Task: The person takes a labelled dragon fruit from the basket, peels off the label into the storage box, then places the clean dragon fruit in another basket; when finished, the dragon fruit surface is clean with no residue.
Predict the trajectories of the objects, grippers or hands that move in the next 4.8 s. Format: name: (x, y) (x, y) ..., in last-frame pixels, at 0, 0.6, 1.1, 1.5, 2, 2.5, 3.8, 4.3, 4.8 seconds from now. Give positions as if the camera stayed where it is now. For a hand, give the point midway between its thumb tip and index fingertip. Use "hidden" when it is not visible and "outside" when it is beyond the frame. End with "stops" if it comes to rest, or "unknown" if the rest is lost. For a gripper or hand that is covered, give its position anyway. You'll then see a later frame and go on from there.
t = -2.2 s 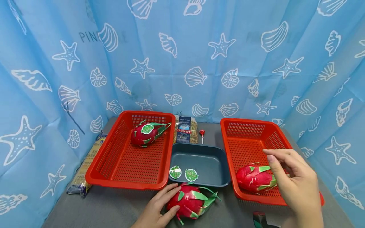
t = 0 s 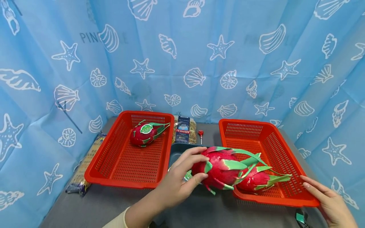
red dragon fruit with green scales: (220, 168) (256, 146) (250, 150) (248, 154) (247, 155) stops
left hand: (212, 169) (254, 144) (253, 144) (250, 153) (247, 151) (224, 160) (98, 166) stops
right hand: (306, 179) (307, 179) (307, 178) (307, 179) (307, 178) (307, 178) (309, 174) (320, 164) (270, 153)

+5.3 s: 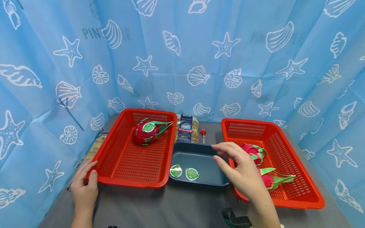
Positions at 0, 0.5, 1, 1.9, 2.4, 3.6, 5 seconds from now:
red dragon fruit with green scales: (146, 132) (146, 132) (143, 133) (145, 133) (134, 139) (176, 154) (187, 201)
right hand: (216, 153) (161, 139) (140, 132) (139, 134) (139, 130) (194, 147) (195, 192)

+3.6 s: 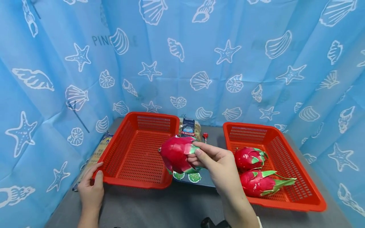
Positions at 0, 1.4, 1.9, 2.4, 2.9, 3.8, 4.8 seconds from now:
red dragon fruit with green scales: (180, 155) (190, 201) (189, 201) (188, 203) (188, 202) (192, 203) (193, 202)
left hand: (104, 165) (103, 168) (139, 172) (191, 194) (195, 198) (194, 197) (192, 195)
right hand: (197, 147) (198, 192) (197, 193) (196, 196) (196, 194) (211, 194) (212, 188)

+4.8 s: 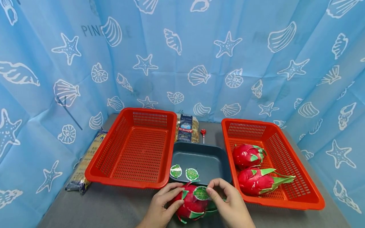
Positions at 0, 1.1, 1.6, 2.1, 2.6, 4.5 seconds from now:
round green and white label: (201, 193) (203, 168) (206, 171) (204, 172) (205, 171) (208, 175)
right hand: (211, 188) (209, 164) (211, 171) (211, 175) (205, 172) unknown

